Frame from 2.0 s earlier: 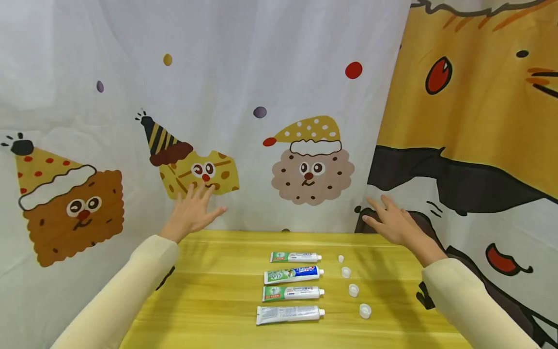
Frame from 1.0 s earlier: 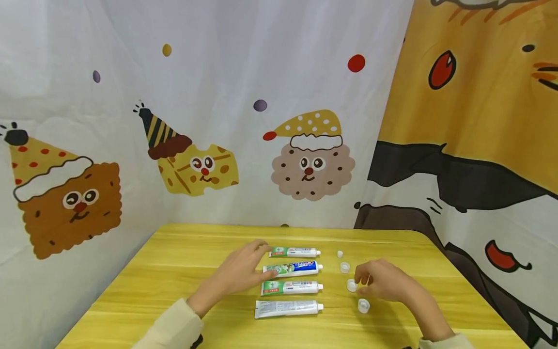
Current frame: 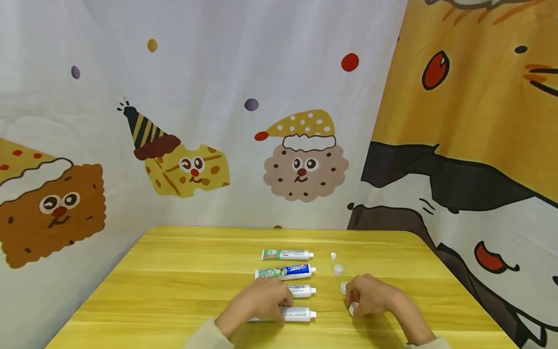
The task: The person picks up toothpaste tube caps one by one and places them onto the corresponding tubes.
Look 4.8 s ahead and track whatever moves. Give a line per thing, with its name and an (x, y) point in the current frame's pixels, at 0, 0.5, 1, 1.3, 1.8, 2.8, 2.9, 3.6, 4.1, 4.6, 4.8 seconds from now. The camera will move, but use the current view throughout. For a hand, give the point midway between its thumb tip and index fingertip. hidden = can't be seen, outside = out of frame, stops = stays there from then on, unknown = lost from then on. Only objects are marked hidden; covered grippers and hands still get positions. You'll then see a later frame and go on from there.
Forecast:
white toothpaste tube: (281, 314) (281, 300) (283, 294) (284, 293) (285, 293) (286, 290) stops
white toothpaste cap: (353, 309) (344, 287) (334, 281) (333, 277) (333, 276) (324, 275) stops
left hand: (289, 322) (290, 305) (291, 297) (290, 297) (292, 297) (293, 293) stops
right hand: (355, 313) (338, 292) (332, 286) (329, 280) (332, 277) (326, 279) stops

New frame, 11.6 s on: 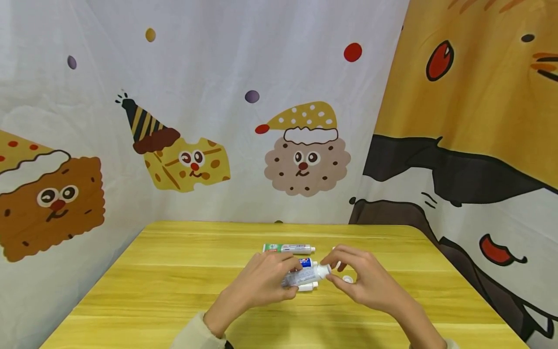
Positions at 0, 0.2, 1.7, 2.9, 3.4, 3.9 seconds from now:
white toothpaste tube: (289, 280) (289, 280) (286, 313) stops
white toothpaste cap: (324, 270) (324, 271) (322, 314) stops
green and white toothpaste tube: hidden hidden (291, 285) (290, 283) (292, 267) (289, 266)
white toothpaste cap: (348, 279) (348, 279) (348, 279) (347, 277) (341, 256) (336, 255)
left hand: (299, 282) (300, 281) (298, 289) (293, 287) (300, 269) (298, 268)
right hand: (326, 274) (325, 274) (338, 274) (344, 280) (336, 260) (333, 259)

